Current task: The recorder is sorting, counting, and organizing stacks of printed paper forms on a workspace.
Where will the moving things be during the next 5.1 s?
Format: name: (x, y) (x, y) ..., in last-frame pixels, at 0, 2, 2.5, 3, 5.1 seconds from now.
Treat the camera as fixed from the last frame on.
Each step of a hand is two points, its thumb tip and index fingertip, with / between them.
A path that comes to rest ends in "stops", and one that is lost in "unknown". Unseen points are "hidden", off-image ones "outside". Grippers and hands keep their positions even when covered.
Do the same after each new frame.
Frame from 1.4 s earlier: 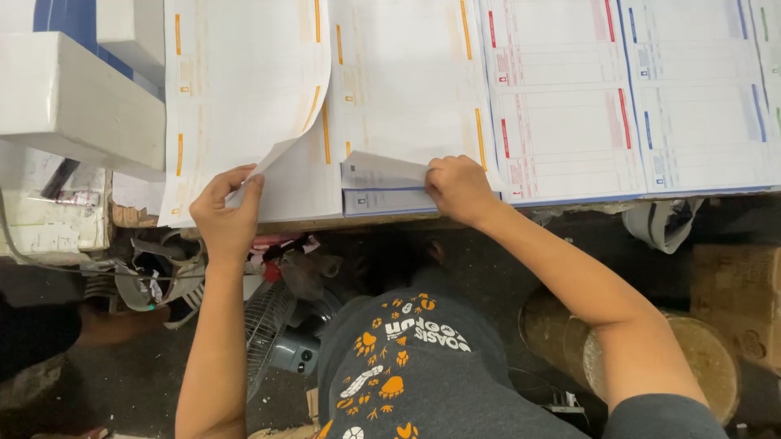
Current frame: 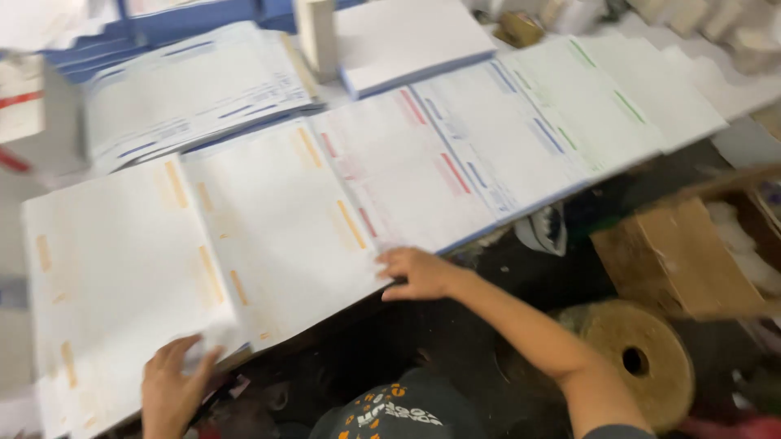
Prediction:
orange-printed paper form: (128, 293) (176, 257) stops
right hand: (388, 300)/(381, 277) (770, 246)/outside (526, 377)/(542, 371) (510, 345)/(531, 352) (570, 271)/(544, 267)

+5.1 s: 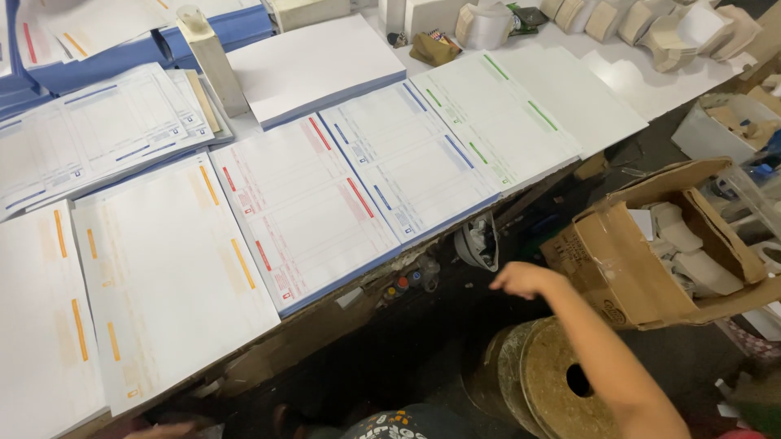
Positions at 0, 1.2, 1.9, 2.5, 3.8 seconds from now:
left hand: (199, 416)/(215, 410) (285, 399)/(278, 385) (390, 366)/(391, 353) (363, 359)/(362, 336) outside
right hand: (514, 291)/(491, 288) (497, 38)/(504, 25) (410, 383)/(397, 386) (395, 393)/(391, 387) (410, 372)/(376, 351)

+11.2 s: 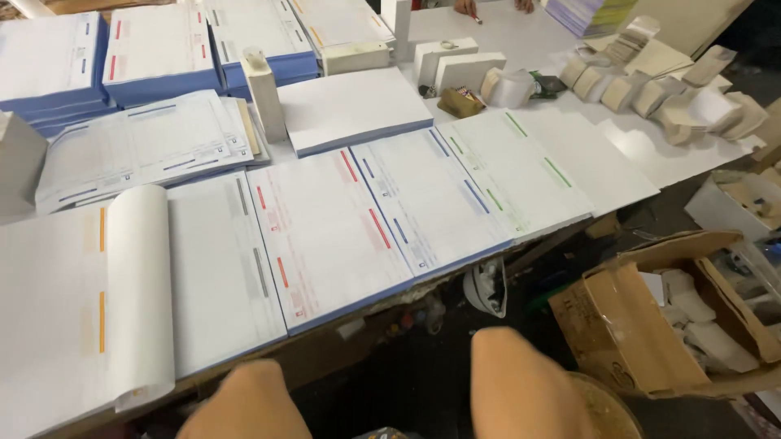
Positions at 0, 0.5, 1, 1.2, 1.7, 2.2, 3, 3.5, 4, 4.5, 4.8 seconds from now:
orange-printed paper form: (142, 293) (142, 293) (142, 293) (142, 293) (145, 330) (136, 323) (194, 299) (185, 308) (152, 311) (127, 299) (128, 313)
orange-printed paper form: (51, 317) (51, 317) (51, 317) (51, 317) (51, 317) (51, 317) (51, 317) (51, 317) (51, 317) outside outside

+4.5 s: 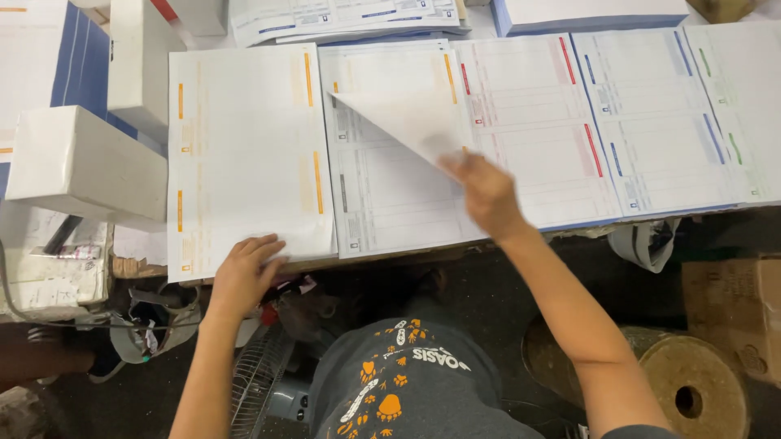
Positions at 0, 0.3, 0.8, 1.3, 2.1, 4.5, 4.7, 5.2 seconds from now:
orange-printed paper form: (409, 110) (400, 126) (388, 124) (449, 132) (564, 112) (591, 104) (585, 105) (581, 106)
orange-printed paper form: (250, 156) (247, 146) (251, 147) (303, 156) (375, 145) hidden hidden (349, 113)
left hand: (281, 257)/(280, 242) (264, 234)/(262, 229) (279, 224)/(285, 198) (375, 246)/(391, 227) (406, 218)/(394, 215) unknown
right hand: (461, 171)/(456, 147) (405, 245)/(400, 233) (431, 199)/(433, 198) (447, 241)/(434, 230) (532, 207)/(530, 206) (547, 202)/(543, 203) (541, 202)/(540, 204) (540, 199)/(539, 201)

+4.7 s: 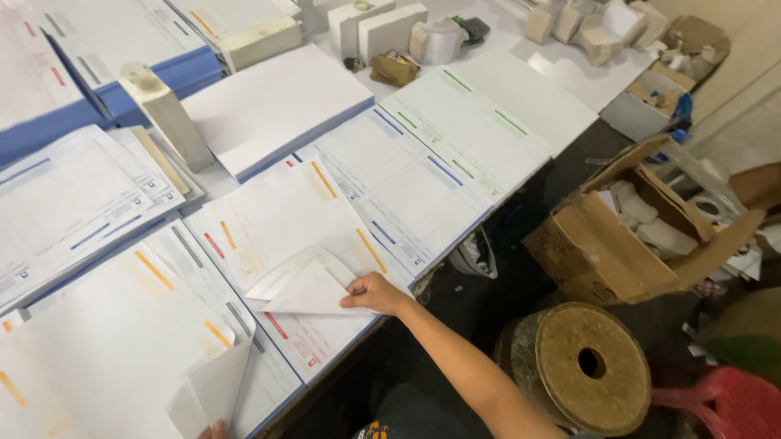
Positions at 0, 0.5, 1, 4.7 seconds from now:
orange-printed paper form: (293, 232) (290, 235) (283, 247) (296, 241)
orange-printed paper form: hidden (110, 354) (111, 374) hidden

